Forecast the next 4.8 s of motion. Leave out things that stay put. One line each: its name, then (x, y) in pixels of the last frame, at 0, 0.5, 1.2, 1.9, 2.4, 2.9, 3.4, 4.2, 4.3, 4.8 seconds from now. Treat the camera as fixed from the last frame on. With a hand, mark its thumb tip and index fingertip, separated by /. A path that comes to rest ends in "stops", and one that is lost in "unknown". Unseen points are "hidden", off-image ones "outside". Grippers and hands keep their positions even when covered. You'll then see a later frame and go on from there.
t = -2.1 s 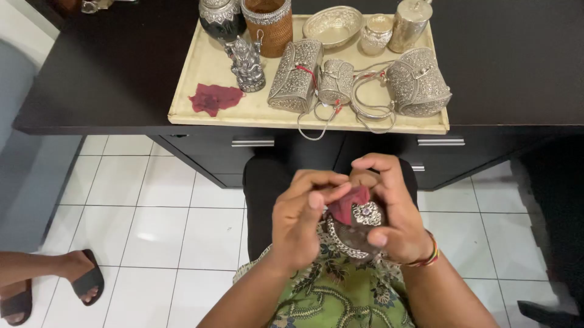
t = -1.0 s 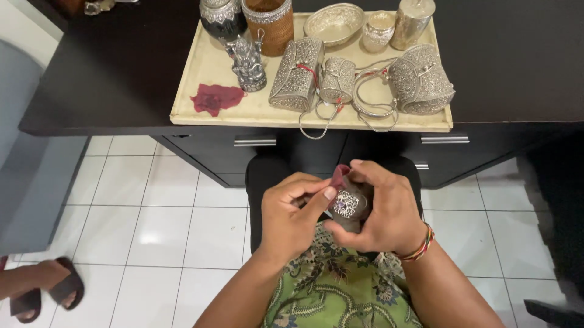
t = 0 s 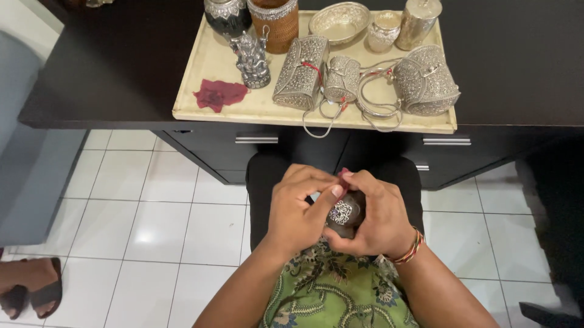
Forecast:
carved wooden figurine with silver trim: (341, 213) (355, 207) (358, 207) (328, 200) (326, 194) (326, 195) (330, 197) (326, 189) stops
dark red polishing cloth: (343, 181) (347, 183) (350, 193) (348, 190) (352, 187) (350, 190) (360, 199) (354, 197) (355, 195) (362, 196)
left hand: (341, 187)/(340, 186) (341, 190)/(339, 192) (322, 218)/(326, 165) (354, 219)/(327, 172) (345, 209)/(318, 169) (346, 212)/(318, 171) (354, 216)/(325, 171) (347, 204)/(314, 166) (346, 208)/(319, 168) (345, 204)/(319, 170)
right hand: (321, 231)/(344, 175) (330, 225)/(362, 167) (353, 227)/(343, 178) (355, 201)/(360, 187) (362, 201)/(359, 187) (359, 202)/(357, 191) (373, 197)/(370, 201) (353, 207)/(361, 190) (351, 204)/(366, 194) (344, 198)/(367, 208)

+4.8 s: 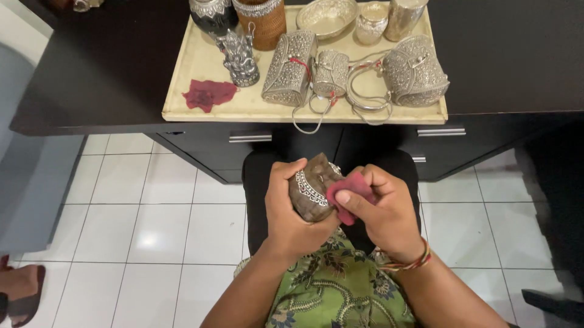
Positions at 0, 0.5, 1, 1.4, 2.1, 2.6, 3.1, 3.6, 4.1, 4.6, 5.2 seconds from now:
carved wooden figurine with silver trim: (314, 189) (318, 196) (313, 193) (321, 200) (318, 195) (318, 193) (331, 195) (323, 186) (353, 190) (347, 176) (343, 179)
dark red polishing cloth: (350, 191) (354, 195) (351, 191) (355, 184) (362, 196) (367, 198) (380, 202) (374, 200) (403, 176) (383, 169) (378, 160)
left hand: (333, 200)/(306, 167) (342, 205)/(314, 173) (327, 206)/(306, 174) (334, 212)/(315, 175) (331, 212)/(312, 172) (337, 212)/(304, 167) (351, 220)/(311, 166) (347, 205)/(305, 157) (365, 214)/(346, 155) (347, 200)/(333, 142) (351, 205)/(339, 145)
right hand: (333, 195)/(355, 204) (343, 190)/(349, 204) (338, 184)/(342, 199) (340, 179)/(336, 184) (346, 187)/(348, 197) (351, 193)/(349, 194) (365, 198)/(361, 204) (359, 199)/(357, 197) (396, 181)/(393, 174) (378, 179)/(381, 173) (379, 184)/(376, 174)

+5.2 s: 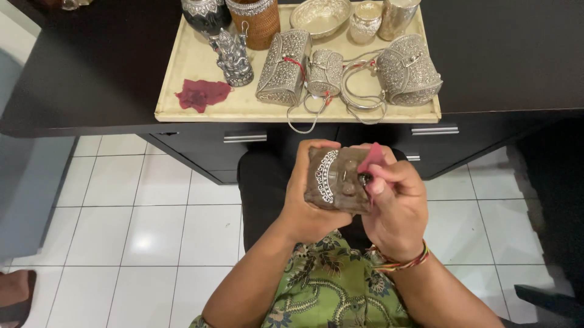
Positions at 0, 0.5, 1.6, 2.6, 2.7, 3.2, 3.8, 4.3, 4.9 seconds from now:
carved wooden figurine with silver trim: (338, 179) (345, 188) (341, 188) (349, 189) (343, 184) (341, 184) (330, 183) (334, 182) (325, 183)
dark red polishing cloth: (372, 159) (383, 173) (384, 183) (392, 169) (391, 178) (380, 177) (371, 183) (372, 183) (348, 171)
left hand: (347, 204)/(333, 145) (349, 215)/(331, 156) (352, 210)/(329, 155) (361, 204)/(334, 155) (357, 210)/(329, 153) (354, 211)/(330, 151) (353, 215)/(332, 150) (358, 213)/(344, 153) (288, 170)/(328, 158)
right hand: (374, 183)/(371, 173) (384, 189)/(384, 183) (375, 190)/(385, 176) (392, 174)/(393, 182) (382, 187)/(391, 176) (388, 185)/(384, 172) (397, 205)/(372, 165) (373, 188)/(372, 182) (340, 233)/(352, 174)

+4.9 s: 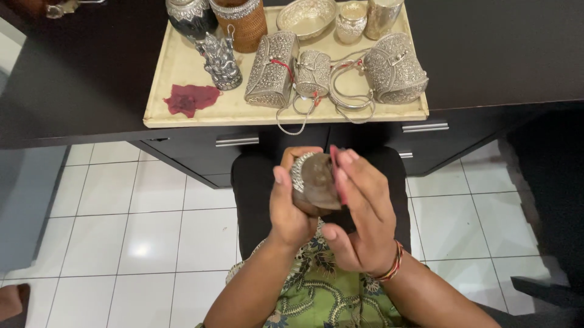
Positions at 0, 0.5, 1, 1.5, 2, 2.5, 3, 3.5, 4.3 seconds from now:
carved wooden figurine with silver trim: (315, 183) (314, 183) (307, 175) (314, 183) (313, 183) (311, 179) (315, 183) (310, 179) (300, 171)
dark red polishing cloth: (336, 170) (326, 154) (330, 160) (324, 156) (324, 156) (327, 154) (329, 161) (329, 169) (320, 164)
left hand: (277, 171)/(317, 158) (260, 174)/(311, 159) (252, 167)/(305, 149) (261, 167)/(321, 161) (272, 160)/(330, 141) (274, 156)/(329, 139) (284, 160)/(329, 147) (269, 159)/(335, 144) (256, 152)/(324, 139)
right hand: (329, 233)/(339, 173) (319, 218)/(337, 156) (321, 224)/(336, 168) (322, 217)/(333, 158) (305, 209)/(330, 158) (302, 201)/(320, 156) (303, 206)/(326, 159) (301, 201)/(323, 156) (299, 214)/(323, 166)

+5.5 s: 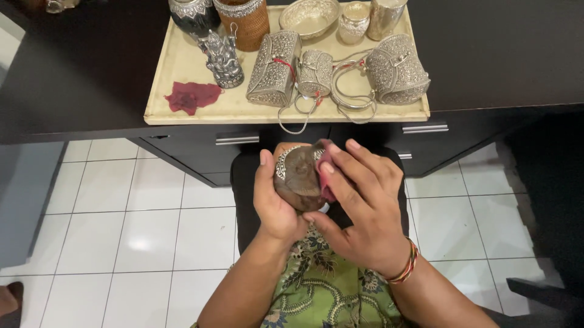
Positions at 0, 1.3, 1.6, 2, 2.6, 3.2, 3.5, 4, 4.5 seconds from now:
carved wooden figurine with silver trim: (302, 176) (303, 181) (303, 181) (309, 184) (320, 182) (314, 189) (311, 189) (318, 188) (307, 185)
dark red polishing cloth: (325, 173) (337, 197) (338, 193) (348, 174) (346, 171) (318, 168) (332, 177) (396, 145) (321, 168)
left hand: (262, 154)/(306, 154) (263, 153)/(311, 155) (266, 151)/(314, 155) (272, 154)/(325, 156) (282, 147)/(336, 152) (298, 169)/(310, 169) (276, 162)/(313, 169) (282, 160)/(318, 170) (272, 159)/(311, 165)
right hand: (306, 215)/(321, 166) (300, 224)/(339, 165) (303, 225)/(340, 168) (354, 181)/(355, 169) (349, 186)/(347, 183) (302, 219)/(316, 158) (331, 191)/(329, 175) (390, 147)/(401, 150) (302, 215)/(322, 171)

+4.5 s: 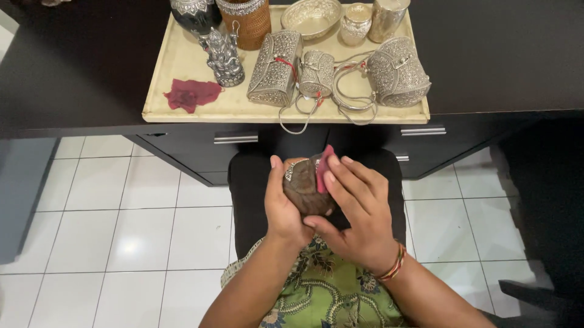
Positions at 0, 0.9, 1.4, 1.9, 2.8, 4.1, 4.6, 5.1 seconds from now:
carved wooden figurine with silver trim: (308, 186) (305, 188) (301, 186) (299, 184) (300, 182) (297, 144) (298, 113) (302, 92)
dark red polishing cloth: (324, 169) (318, 164) (314, 169) (316, 169) (320, 176) (309, 125) (313, 102) (316, 85)
left hand: (273, 160)/(312, 166) (280, 161)/(301, 168) (273, 160)/(292, 169) (264, 161)/(290, 166) (264, 156)/(294, 165) (268, 114)/(309, 120) (265, 82)/(305, 95) (270, 67)/(302, 76)
right hand: (304, 216)/(325, 173) (297, 221)/(319, 162) (292, 221)/(312, 164) (293, 219)/(318, 166) (291, 224)/(321, 186) (296, 178)/(311, 125) (295, 149)/(316, 97) (294, 124)/(318, 79)

